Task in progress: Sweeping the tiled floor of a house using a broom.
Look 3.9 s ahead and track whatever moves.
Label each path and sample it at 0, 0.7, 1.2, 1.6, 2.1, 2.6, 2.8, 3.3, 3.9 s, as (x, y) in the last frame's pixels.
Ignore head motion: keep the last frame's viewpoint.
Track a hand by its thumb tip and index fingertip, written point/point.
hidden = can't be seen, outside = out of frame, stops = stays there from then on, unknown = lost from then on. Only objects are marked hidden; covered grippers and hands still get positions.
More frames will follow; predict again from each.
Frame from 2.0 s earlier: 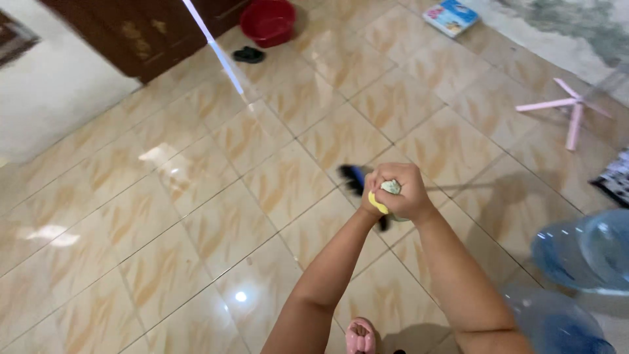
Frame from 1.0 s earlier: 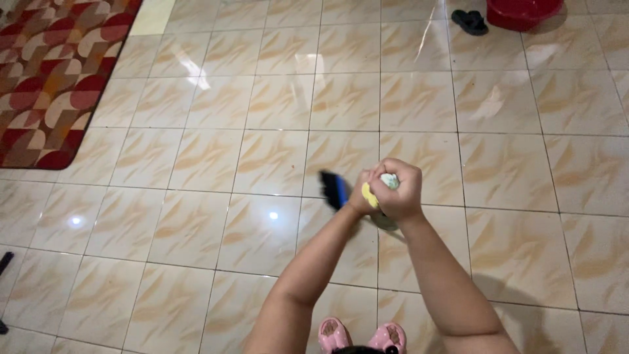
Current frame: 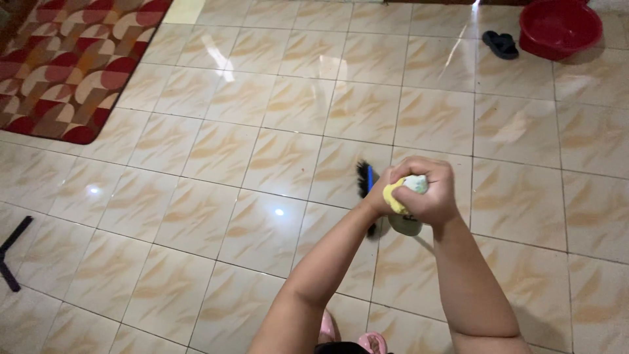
blue broom with black bristles: (370, 185) (289, 124) (258, 139) (361, 119) (273, 63) (322, 19) (280, 45) (383, 46) outside
left hand: (420, 202)/(420, 178) (336, 140)/(334, 126) (335, 136)/(333, 126) (388, 106)/(386, 77) (350, 73)/(347, 63) (365, 41)/(368, 28) (350, 48)/(351, 41) (419, 49)/(422, 34) (364, 12)/(366, 5)
right hand: (401, 188)/(397, 183) (297, 111)/(297, 111) (323, 113)/(320, 113) (358, 71)/(359, 73) (342, 45)/(340, 44) outside (346, 19)/(344, 16) outside outside

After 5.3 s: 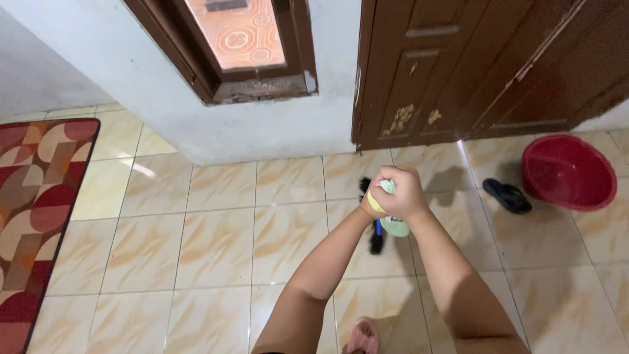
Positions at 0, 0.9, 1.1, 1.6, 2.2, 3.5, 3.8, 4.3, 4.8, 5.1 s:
blue broom with black bristles: (377, 227) (269, 167) (321, 142) (396, 151) (422, 145) (445, 243) (495, 236) (541, 240) (578, 220) outside
left hand: (405, 206)/(398, 178) (330, 163)/(326, 157) (361, 158)/(359, 140) (438, 170)/(442, 153) (466, 183)/(474, 170) (563, 261)/(558, 241) (574, 264)/(567, 249) (627, 276)/outside outside outside
right hand: (376, 185)/(378, 184) (309, 134)/(309, 135) (331, 129)/(334, 129) (429, 127)/(430, 127) (475, 142)/(474, 141) (586, 242)/(581, 235) (591, 254)/(589, 253) outside outside outside

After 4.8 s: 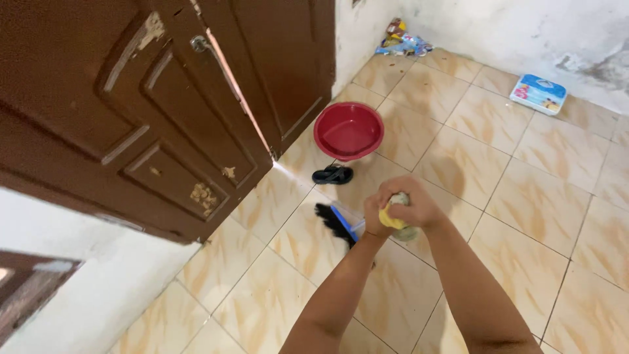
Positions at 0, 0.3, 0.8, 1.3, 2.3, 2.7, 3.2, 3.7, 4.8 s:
blue broom with black bristles: (348, 228) (378, 193) (432, 330) (409, 283) outside outside (413, 307) outside outside
left hand: (407, 210)/(399, 204) (414, 217)/(412, 211) (487, 341)/(515, 319) outside outside outside outside outside outside
right hand: (391, 214)/(388, 208) (391, 228)/(389, 228) (492, 300)/(488, 295) outside outside outside outside outside outside

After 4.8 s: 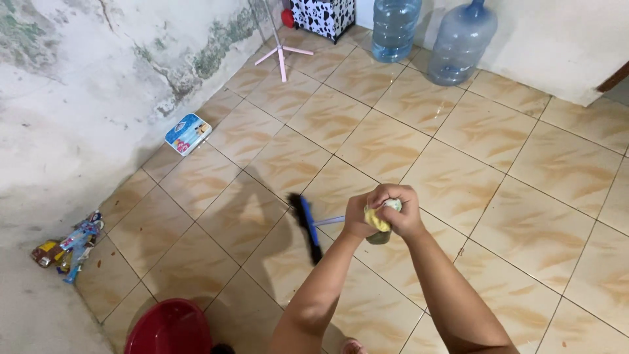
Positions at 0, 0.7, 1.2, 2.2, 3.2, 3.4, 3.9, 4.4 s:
blue broom with black bristles: (312, 224) (352, 142) (386, 74) (398, 16) outside outside (323, 1) outside
left hand: (396, 212)/(387, 203) (394, 141)/(387, 134) (421, 93)/(419, 95) (426, 40)/(426, 43) (387, 6)/(382, 5) outside outside outside
right hand: (382, 212)/(381, 206) (377, 128)/(376, 127) (406, 69)/(405, 67) (416, 13)/(414, 10) outside outside outside outside

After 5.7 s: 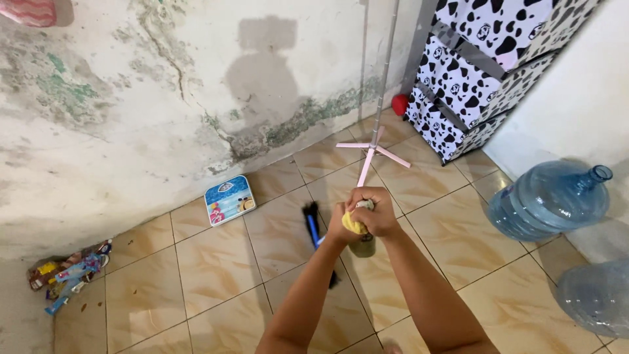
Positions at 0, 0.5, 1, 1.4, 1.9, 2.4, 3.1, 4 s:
blue broom with black bristles: (316, 238) (359, 178) (340, 146) (304, 163) (301, 121) (307, 74) (311, 56) (287, 64)
left hand: (369, 229)/(365, 213) (396, 182)/(389, 171) (381, 145)/(372, 137) (356, 142)/(348, 138) (339, 109)/(332, 101) (347, 65)/(339, 63) (344, 51)/(337, 49) (327, 71)/(319, 66)
right hand: (355, 214)/(353, 211) (382, 161)/(381, 159) (375, 126)/(374, 125) (340, 121)/(338, 118) (318, 87)/(316, 86) (326, 36)/(325, 34) (327, 16)/(325, 15) (301, 32)/(300, 30)

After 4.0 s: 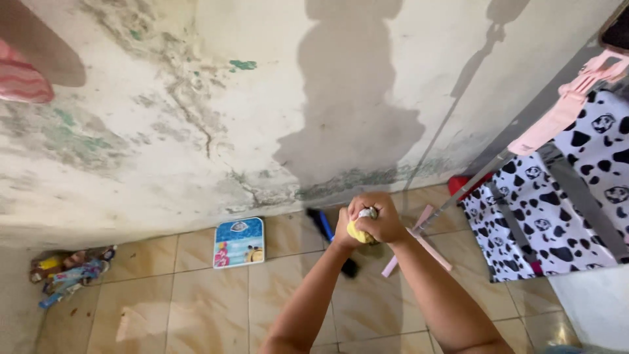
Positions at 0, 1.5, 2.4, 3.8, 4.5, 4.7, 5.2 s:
blue broom with black bristles: (328, 231) (321, 305) outside outside outside outside outside
left hand: (377, 234)/(369, 223) (357, 288)/(346, 279) outside outside outside outside outside
right hand: (359, 225)/(358, 222) (337, 338)/(338, 333) outside outside outside outside outside

